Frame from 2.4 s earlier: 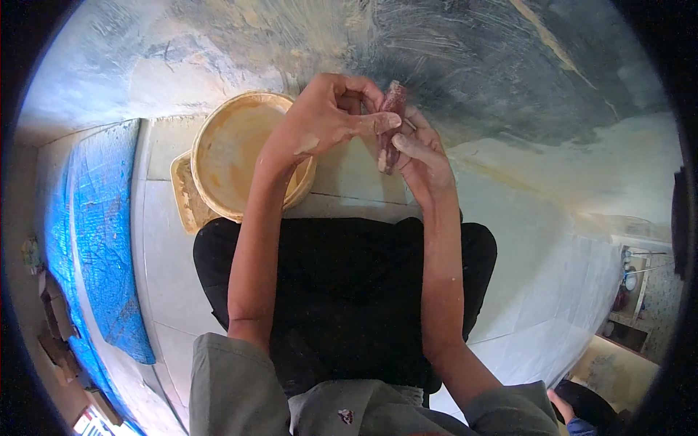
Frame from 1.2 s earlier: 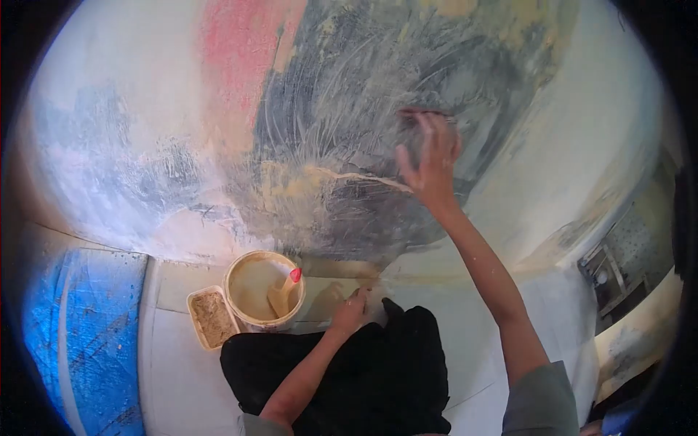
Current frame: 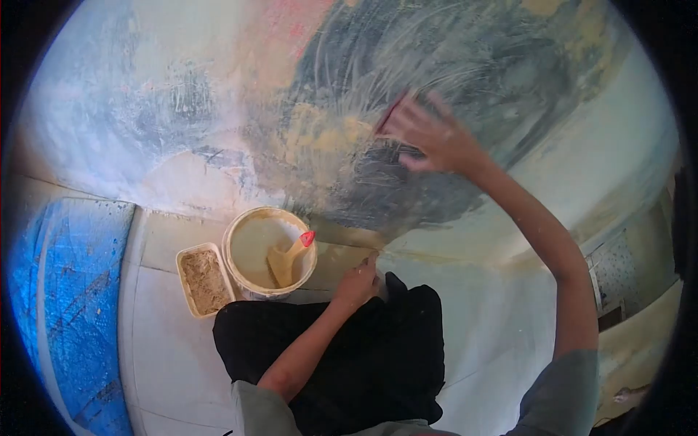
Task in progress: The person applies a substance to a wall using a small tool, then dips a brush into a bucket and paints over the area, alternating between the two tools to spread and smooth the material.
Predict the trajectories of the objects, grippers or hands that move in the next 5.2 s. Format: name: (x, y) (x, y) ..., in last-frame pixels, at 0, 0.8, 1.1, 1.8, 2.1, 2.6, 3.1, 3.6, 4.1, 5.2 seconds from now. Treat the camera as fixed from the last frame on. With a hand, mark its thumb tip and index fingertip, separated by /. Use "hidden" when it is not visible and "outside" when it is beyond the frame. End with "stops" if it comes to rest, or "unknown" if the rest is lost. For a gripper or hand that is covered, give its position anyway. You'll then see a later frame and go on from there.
folded maroon sandpaper pad: (393, 116) (364, 74) (374, 54) (332, 45) (328, 58) (351, 31) (359, 11) (344, 61) (377, 20) (303, 28)
right hand: (408, 144)/(400, 110) (414, 20)/outside (400, 90)/(384, 52) (370, 65)/(355, 29) (358, 85)/(345, 49) (371, 66)/(364, 28) (379, 57)/(364, 19) (384, 75)/(358, 43) (358, 92)/(346, 55) (307, 116)/(287, 77)

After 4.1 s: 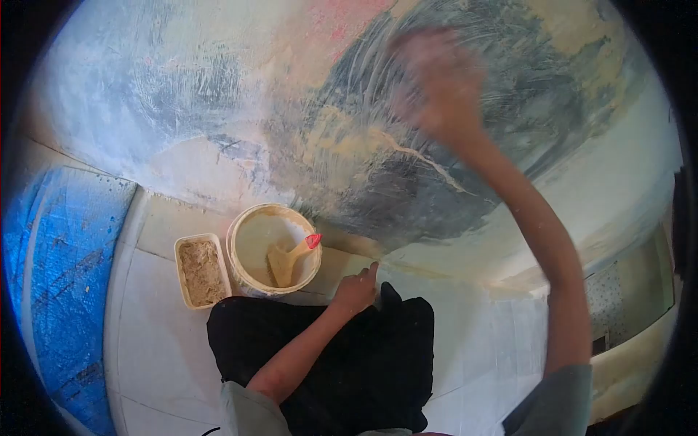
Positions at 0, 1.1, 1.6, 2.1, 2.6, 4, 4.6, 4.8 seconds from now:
folded maroon sandpaper pad: (420, 38) (345, 33) (312, 43) (321, 88) (340, 150) hidden (344, 254) (344, 258)
wide paintbrush with red-tipped handle: (288, 259) (288, 259) (288, 259) (288, 259) (288, 259) (289, 257) (286, 269) (278, 273)
left hand: (372, 288)/(373, 265) (372, 288)/(372, 262) (371, 291)/(373, 264) (370, 291)/(371, 263) (371, 292)/(371, 265) (349, 258)/(357, 256) (344, 255)/(348, 259) (348, 254)/(349, 259)
right hand: (389, 104)/(385, 67) (335, 119)/(323, 78) (338, 99)/(321, 64) (345, 130)/(335, 97) (364, 163)/(348, 139) (319, 242)/(322, 227) (290, 261)/(289, 243) (280, 264)/(283, 252)

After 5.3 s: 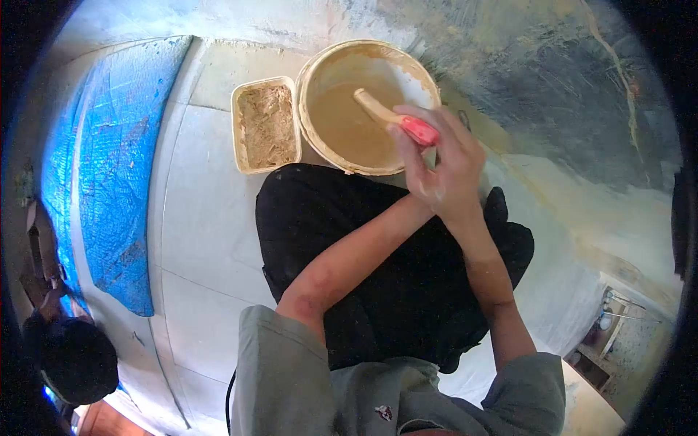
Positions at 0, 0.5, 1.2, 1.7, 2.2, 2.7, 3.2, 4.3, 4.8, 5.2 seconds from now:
folded maroon sandpaper pad: (465, 122) hidden hidden (466, 130) (465, 125) (463, 119) (467, 121) (468, 149) (466, 145) (454, 136)
wide paintbrush with red-tipped handle: (387, 114) (394, 113) (412, 108) (389, 117) (398, 124) (405, 126) (415, 133) (399, 115) hidden hidden
left hand: (468, 138)/(468, 153) (470, 135)/(469, 147) (474, 136)/(470, 144) (482, 157)/(477, 157) (484, 148)/(480, 142) (477, 145)/(474, 133) (472, 121)/(472, 125) (474, 134)/(472, 149) (469, 132)/(471, 147) (458, 125)/(458, 138)
right hand: (400, 128)/(407, 111) (411, 119)/(422, 103) (443, 107)/(450, 94) (436, 113)/(443, 91) (450, 115)/(460, 106) (453, 176)/(464, 165) (454, 211)/(448, 186) (433, 187)/(425, 203) unknown

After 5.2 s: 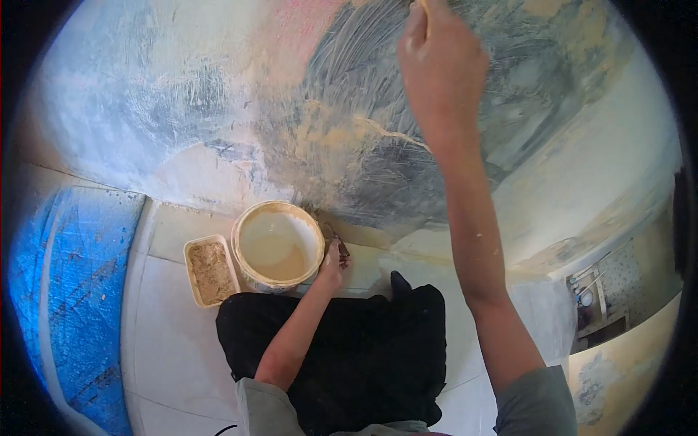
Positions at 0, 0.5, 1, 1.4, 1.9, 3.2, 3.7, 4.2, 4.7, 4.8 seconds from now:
wide paintbrush with red-tipped handle: (423, 7) (371, 144) (396, 178) (513, 41) (413, 141) (422, 188) (360, 196) (489, 67) (336, 150) (327, 175)
right hand: (423, 10)/outside (369, 192)/(385, 159) (416, 197)/(417, 184) (517, 52)/(522, 32) (405, 185)/(423, 159) (425, 219)/(433, 198) (380, 202)/(378, 197) (468, 56)/(477, 37) (336, 195)/(352, 161) (331, 213)/(342, 184)

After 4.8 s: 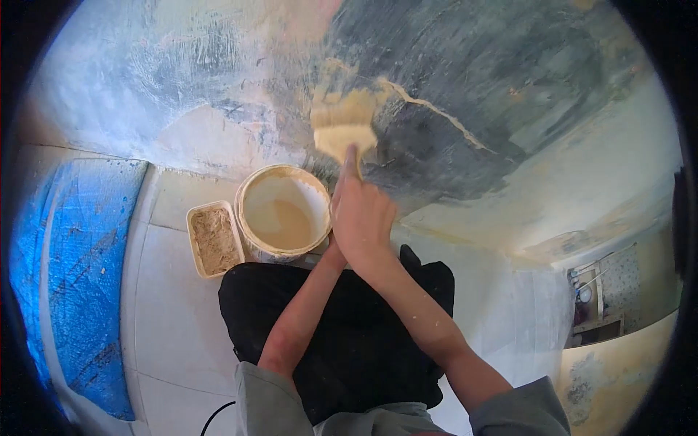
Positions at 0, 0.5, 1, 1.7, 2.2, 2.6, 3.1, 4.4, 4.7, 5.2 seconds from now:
folded maroon sandpaper pad: (350, 218) (351, 216) (348, 215) (348, 213) (347, 214) (347, 219) (348, 217) (350, 233) (346, 234) (359, 233)
wide paintbrush with red-tipped handle: (346, 138) (319, 102) (363, 3) (368, 147) (468, 52) (379, 182) (467, 175) (494, 163) (420, 202) (419, 202)
left hand: (346, 209)/(350, 217) (349, 207)/(353, 217) (348, 208)/(351, 216) (347, 204)/(350, 213) (346, 206)/(350, 214) (344, 207)/(348, 217) (346, 205)/(348, 214) (349, 219)/(351, 224) (345, 223)/(347, 229) (360, 224)/(362, 231)
right hand: (348, 180)/(362, 149) (350, 112)/(357, 122) (349, 50)/(376, 27) (391, 161)/(395, 164) (462, 100)/(483, 78) (381, 210)/(392, 189) (482, 192)/(479, 187) (478, 199)/(494, 182) (411, 230)/(426, 210) (416, 226)/(423, 217)

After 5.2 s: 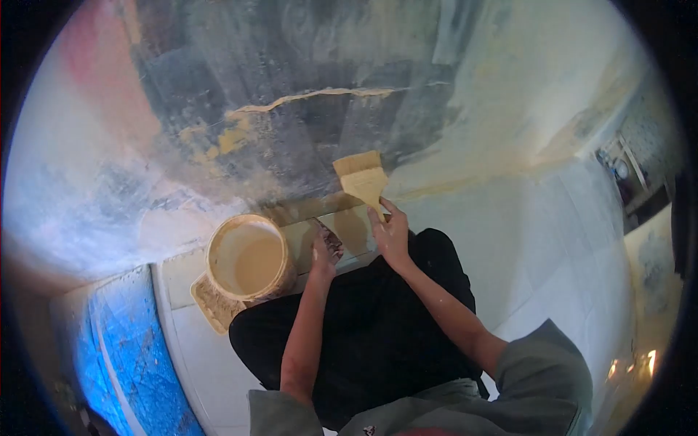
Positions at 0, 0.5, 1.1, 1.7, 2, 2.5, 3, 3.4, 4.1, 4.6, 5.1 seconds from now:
folded maroon sandpaper pad: (330, 239) (324, 237) (320, 233) (318, 235) (318, 234) (324, 237) (317, 232) (319, 233) (319, 233) (318, 226) (317, 219)
wide paintbrush with red-tipped handle: (365, 183) (401, 66) (373, 175) outside (434, 160) (480, 16) (490, 75) (484, 111) (437, 130) (266, 254) (279, 262)
left hand: (326, 230)/(332, 236) (319, 226)/(325, 232) (313, 222)/(321, 232) (312, 226)/(318, 234) (312, 225)/(319, 233) (317, 223)/(323, 231) (306, 221)/(315, 228) (315, 224)/(320, 231) (316, 224)/(323, 229) (334, 231)/(337, 238) (325, 219)/(329, 221)
right hand: (372, 210)/(379, 195) (391, 118)/(387, 108) (392, 184)/(384, 190) (476, 29)/(462, 41) (448, 176)/(442, 189) (523, 33)/(521, 45) (502, 100)/(493, 119) (504, 126)/(508, 139) (446, 151)/(438, 171) (268, 264)/(272, 273) (329, 222)/(330, 207)

